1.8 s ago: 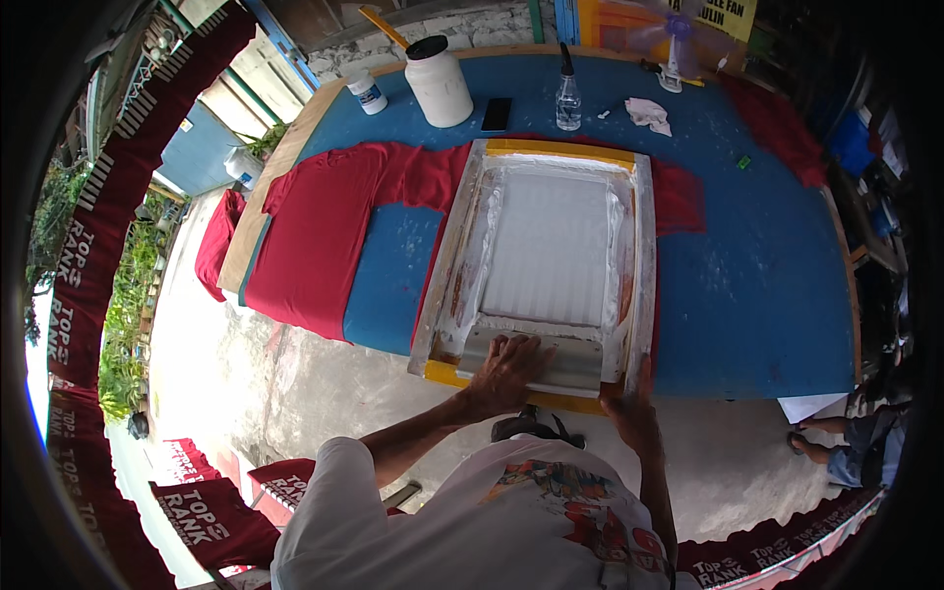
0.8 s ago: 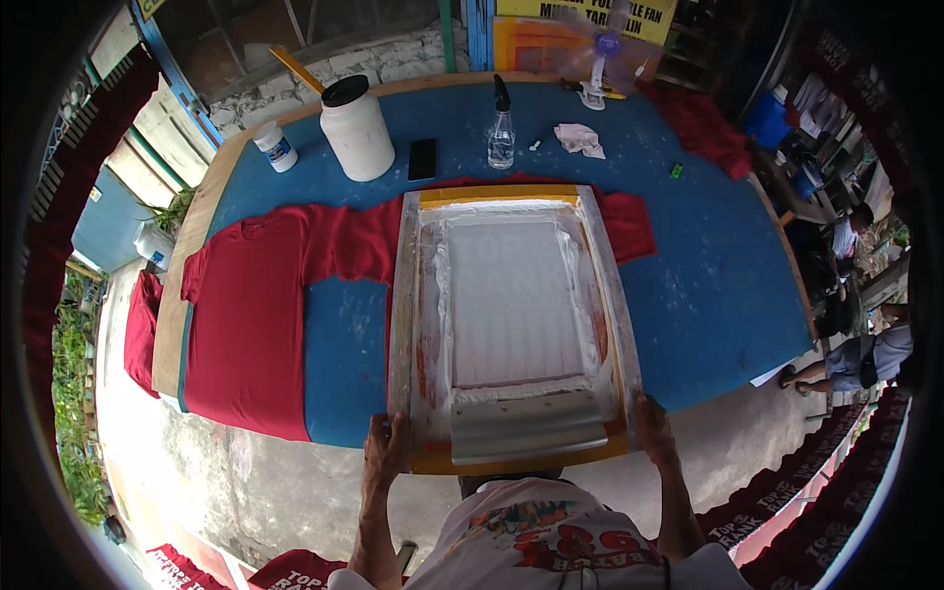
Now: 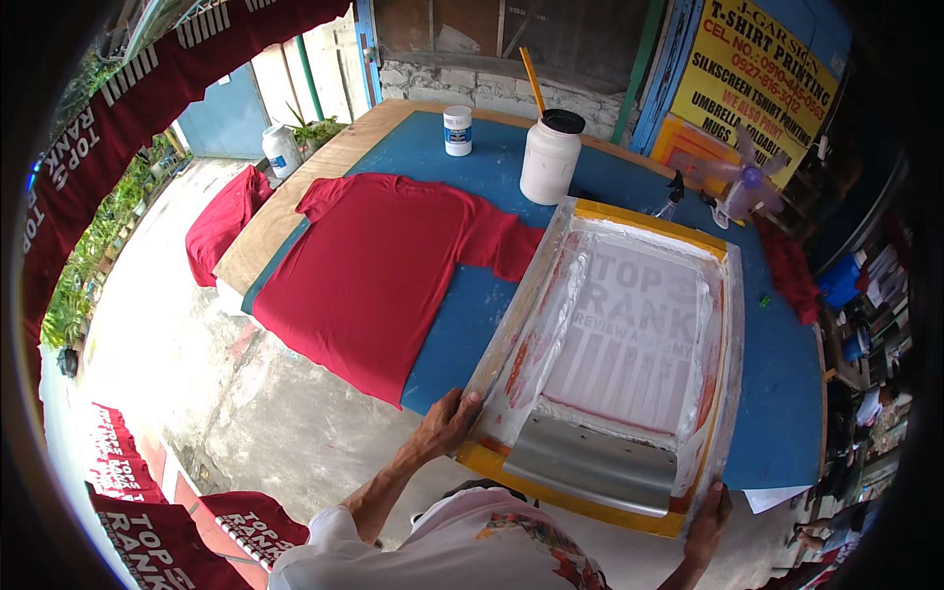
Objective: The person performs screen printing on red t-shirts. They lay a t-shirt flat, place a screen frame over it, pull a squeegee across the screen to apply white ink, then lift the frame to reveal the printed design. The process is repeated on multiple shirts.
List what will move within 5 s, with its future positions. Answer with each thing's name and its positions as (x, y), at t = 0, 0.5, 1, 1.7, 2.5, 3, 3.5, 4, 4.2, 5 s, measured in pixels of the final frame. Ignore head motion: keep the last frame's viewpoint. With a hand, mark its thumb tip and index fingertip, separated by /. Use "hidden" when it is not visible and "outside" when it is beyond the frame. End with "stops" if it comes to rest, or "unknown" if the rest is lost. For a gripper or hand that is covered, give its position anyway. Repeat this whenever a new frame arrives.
screen printing frame: (612, 354) (416, 348) (355, 279) (361, 269) (356, 268) (356, 268) (351, 266) (348, 264) (349, 265) (350, 258)
metal squeegee: (593, 462) (593, 462) (593, 462) (593, 462) (593, 462) (593, 462) (593, 462) (358, 346) (354, 330) (350, 339)
left hand: (475, 395)/(466, 412) (290, 396)/(301, 416) (261, 311)/(267, 330) (275, 294)/(275, 313) (272, 292)/(274, 308) (270, 290)/(275, 308) (290, 333)/(290, 298) (310, 332)/(335, 318) (310, 313)/(337, 303) (320, 322)/(343, 311)
right hand: (716, 485)/(709, 479) (560, 471)/(562, 469) (427, 389)/(441, 389) (424, 393)/(434, 391) (414, 377)/(423, 382) (415, 379)/(426, 382) (393, 385)/(418, 380) (360, 392)/(419, 366) stops

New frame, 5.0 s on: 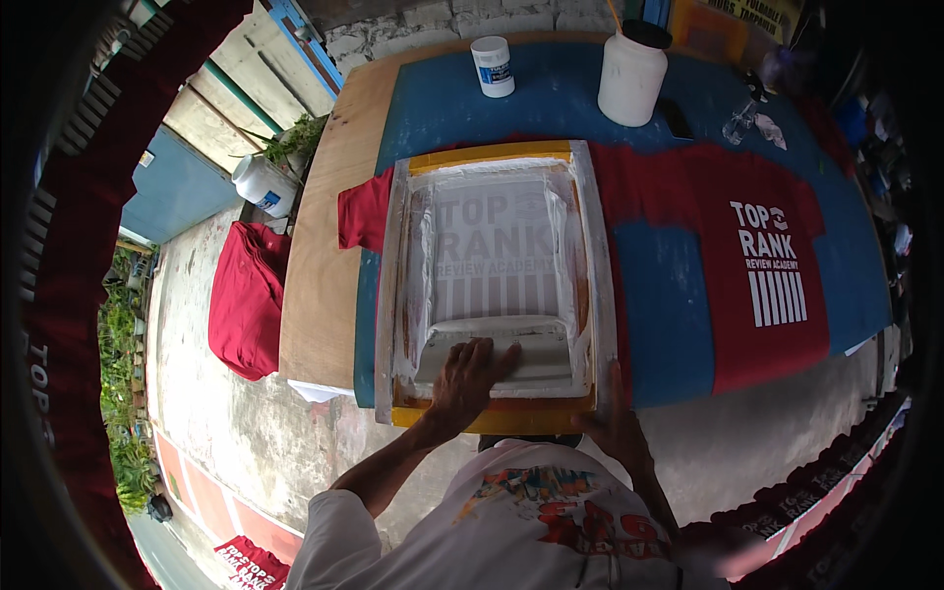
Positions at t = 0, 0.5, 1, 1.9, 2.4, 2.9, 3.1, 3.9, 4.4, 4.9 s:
metal squeegee: (494, 357) (490, 207) (470, 205) (496, 212) (503, 219) (488, 381) stops
left hand: (485, 372)/(514, 346) (475, 210)/(505, 189) (454, 215)/(480, 187) (481, 247)/(512, 222) (488, 231)/(520, 209) (478, 405)/(511, 376) (483, 410)/(511, 382) (496, 429)/(513, 378) (449, 451)/(434, 404) (297, 356)/(289, 355)
right hand: (574, 422)/(619, 364) (572, 427)/(618, 377) (575, 427)/(623, 371) (575, 422)/(619, 368) (574, 425)/(618, 372) (574, 419)/(619, 361) (570, 417)/(616, 356) (600, 470)/(580, 477) (606, 452)/(599, 451) (598, 447)/(598, 441)

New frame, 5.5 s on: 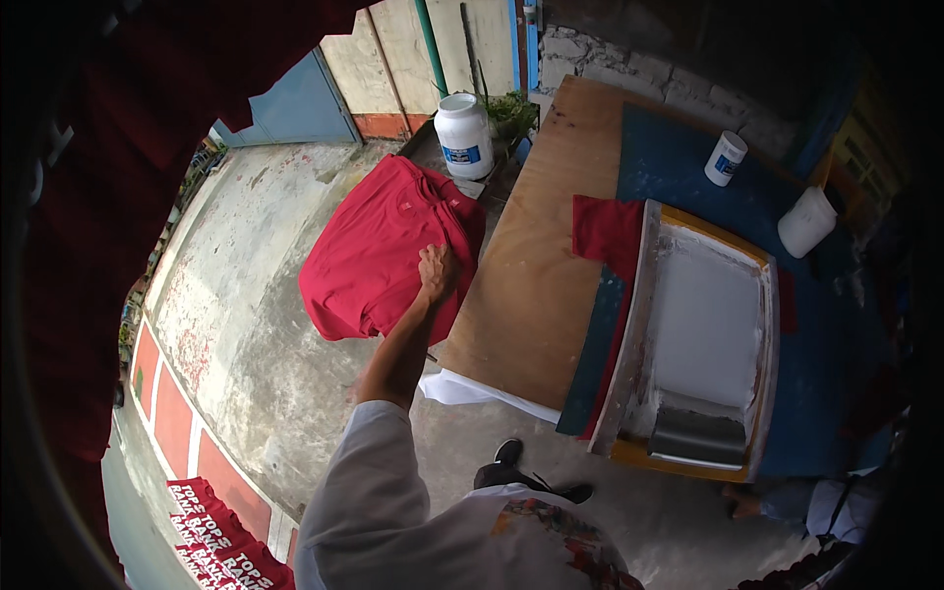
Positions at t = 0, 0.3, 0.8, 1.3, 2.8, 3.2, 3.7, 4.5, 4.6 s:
plain red t-shirt: (386, 254) (385, 251) (304, 336) (496, 486) (836, 530) (843, 499) (832, 486) (880, 369) (872, 366)
left hand: (449, 260)/(444, 252) (409, 246)/(412, 249) (238, 381)/(247, 362) (514, 471)/(525, 476) (810, 507)/(809, 500) (800, 482)/(800, 476) (839, 485)/(835, 483) (885, 281)/(876, 279) (876, 274)/(867, 272)
right hand: (616, 528)/(614, 529) (613, 524)/(608, 529) (600, 529)/(598, 536) (545, 497)/(540, 485) unknown

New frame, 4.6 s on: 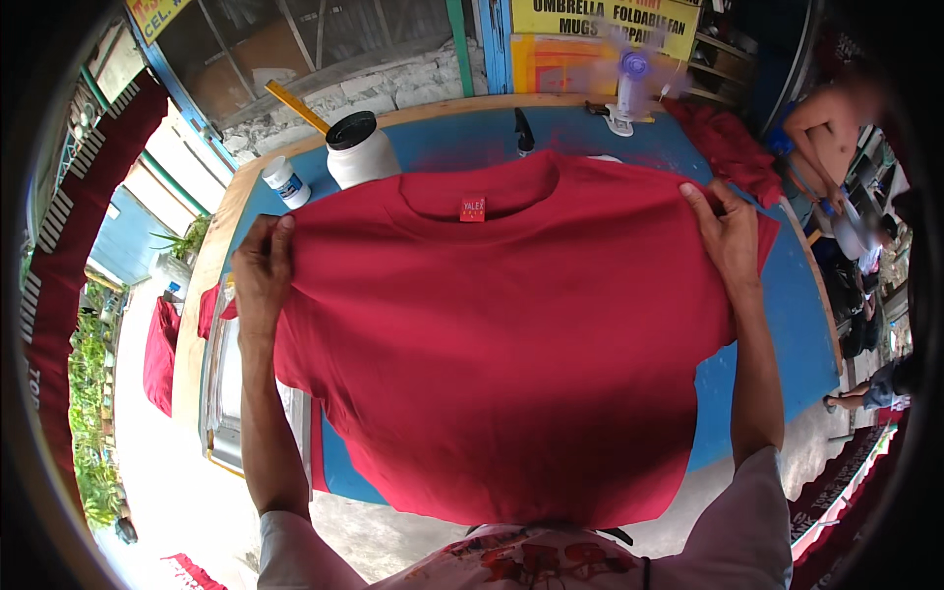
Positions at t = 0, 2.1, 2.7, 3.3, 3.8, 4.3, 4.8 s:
plain red t-shirt: (501, 336) (493, 363) stops
left hand: (284, 221)/(283, 229) (491, 447)/(477, 418) (496, 270)/(452, 246) (500, 499)/(485, 469) (395, 540)/(391, 527) (307, 562)/(308, 562) (262, 525)/(269, 527)
right hand: (689, 192)/(707, 209) (490, 418)/(510, 375) (509, 266)/(544, 238) (524, 417)/(552, 377) (446, 472)/(468, 454) (168, 407)/(177, 398) (180, 352)/(193, 338)

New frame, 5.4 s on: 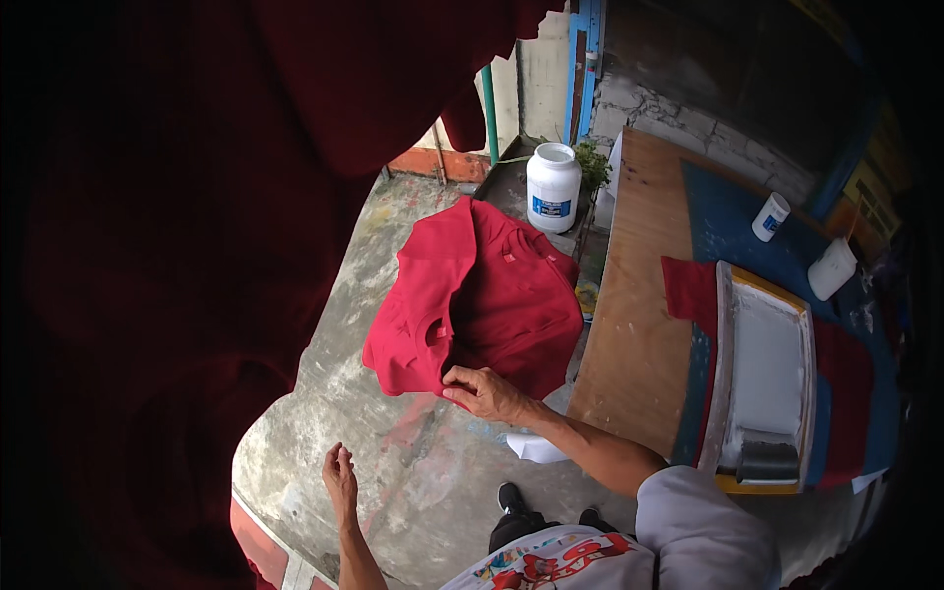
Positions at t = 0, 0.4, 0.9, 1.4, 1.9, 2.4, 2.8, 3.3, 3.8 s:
plain red t-shirt: (428, 310) (487, 488) (703, 536) (819, 540) hidden hidden hidden hidden (881, 410)
left hand: (343, 452)/(342, 445) (524, 501)/(516, 501) (656, 522)/(647, 519) (798, 518)/(791, 514) (835, 502)/(829, 499) unknown
right hand: (446, 397)/(448, 389) (531, 535)/(515, 532) (745, 537)/(738, 532) (827, 553)/(826, 550) unknown

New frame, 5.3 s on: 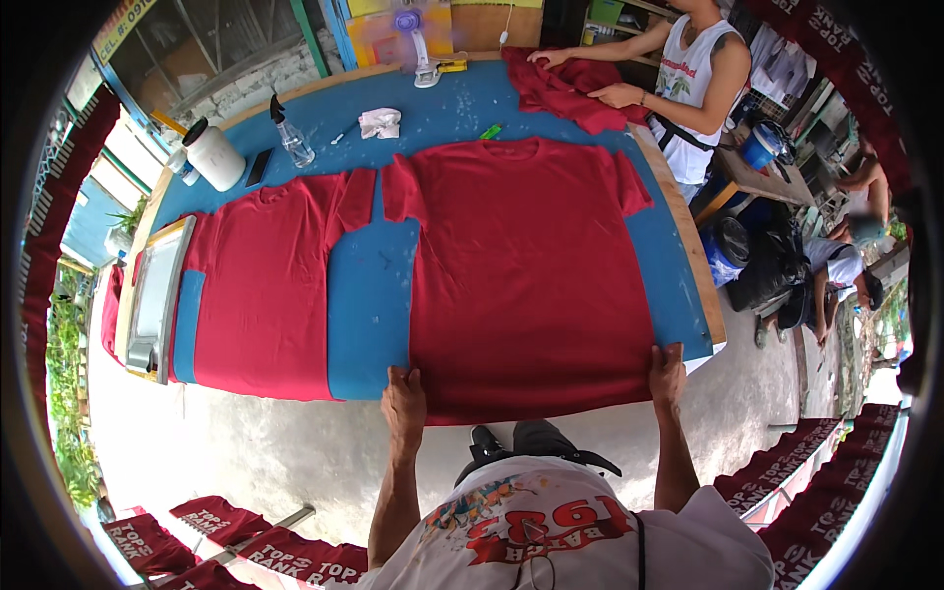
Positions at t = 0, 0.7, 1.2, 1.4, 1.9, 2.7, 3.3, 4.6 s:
plain red t-shirt: (524, 280) (521, 250) stops
left hand: (414, 371)/(403, 371) (497, 241)/(484, 208) (462, 187)/(434, 166) (503, 232)/(468, 206) (461, 392)/(422, 361) (303, 487)/(294, 483) (253, 480)/(260, 485) (219, 433)/(225, 443)
right hand: (655, 346)/(668, 343) (534, 237)/(550, 205) (544, 181)/(573, 162) (528, 259)/(562, 227) (618, 328)/(658, 312) (317, 296)/(342, 259) (364, 296)/(389, 280) (423, 335)/(445, 327)

